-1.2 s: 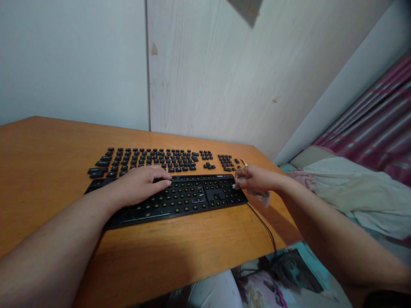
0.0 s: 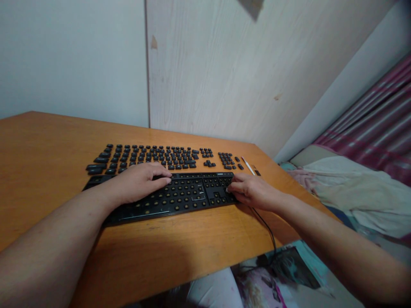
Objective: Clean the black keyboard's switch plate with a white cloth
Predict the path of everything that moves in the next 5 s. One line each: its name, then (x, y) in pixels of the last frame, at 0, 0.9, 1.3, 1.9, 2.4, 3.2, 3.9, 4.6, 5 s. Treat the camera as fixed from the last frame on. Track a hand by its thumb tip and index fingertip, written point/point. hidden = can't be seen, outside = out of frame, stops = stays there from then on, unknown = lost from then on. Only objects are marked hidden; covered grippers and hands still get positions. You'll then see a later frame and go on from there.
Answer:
white cloth: (245, 203) (246, 199) (251, 202) (260, 202) hidden hidden (256, 209) (258, 208) (247, 219)
right hand: (237, 195)/(230, 195) (241, 193)/(235, 193) (247, 193)/(239, 192) (252, 185)/(247, 184) (237, 201)/(230, 199) (244, 197)/(238, 199) (248, 195)/(245, 195) (243, 182)/(242, 183) (233, 188)/(231, 188)

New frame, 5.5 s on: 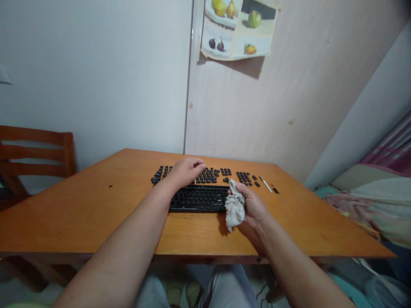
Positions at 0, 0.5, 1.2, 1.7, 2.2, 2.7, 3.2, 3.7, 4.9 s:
white cloth: (234, 208) (232, 207) (231, 221) (227, 226) (218, 225) (220, 212) (213, 222) (221, 229) (236, 229)
left hand: (206, 166)/(206, 169) (228, 195)/(229, 198) (232, 207)/(226, 207) (228, 207)/(223, 209) (218, 204)/(215, 200) (216, 216)/(216, 212) (213, 197)/(213, 194) (223, 202)/(225, 195) (237, 212)/(236, 197)
right hand: (235, 185)/(233, 184) (244, 187)/(240, 184) (246, 207)/(236, 199) (241, 209)/(236, 208) (228, 213)/(224, 203) (238, 204)/(234, 206) (235, 214)/(230, 217) (225, 209)/(223, 202) (245, 202)/(239, 200)

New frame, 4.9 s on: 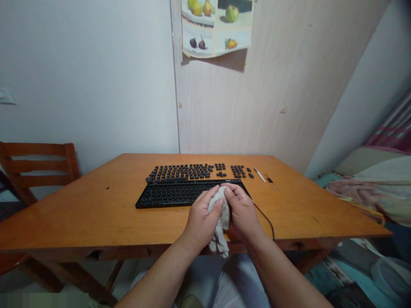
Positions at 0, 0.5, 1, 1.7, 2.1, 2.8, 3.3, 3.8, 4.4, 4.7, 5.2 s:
white cloth: (221, 216) (216, 216) (223, 219) (226, 225) (224, 210) (234, 236) (237, 241) (258, 225) (283, 205) (254, 194) (249, 197)
left hand: (221, 201)/(221, 187) (216, 195)/(210, 191) (216, 202)/(218, 196) (221, 201)/(221, 200) (217, 196)/(214, 200) (215, 193)/(218, 194) (219, 198)/(219, 205) (211, 175)/(209, 183) (218, 179)/(211, 171) (218, 192)/(212, 175) (219, 199)/(213, 178)
right hand: (228, 191)/(224, 190) (223, 195)/(217, 193) (225, 192)/(224, 191) (229, 194)/(223, 191) (215, 211)/(223, 191) (225, 204)/(222, 208) (222, 204)/(221, 208) (244, 190)/(245, 195) (257, 193)/(257, 195) (257, 195)/(255, 198) (254, 197)/(253, 200)

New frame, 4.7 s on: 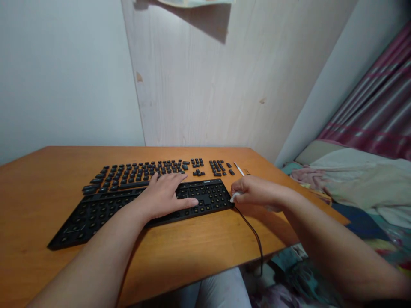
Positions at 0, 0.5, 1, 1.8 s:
white cloth: (236, 198) (231, 202) (229, 201) (228, 194)
left hand: (194, 202)/(186, 176) (195, 211)/(187, 181) (192, 220)/(188, 183) (192, 221)/(188, 183)
right hand: (239, 199)/(237, 202) (236, 203)/(235, 205) (233, 202)/(233, 203) (229, 195)/(227, 196)

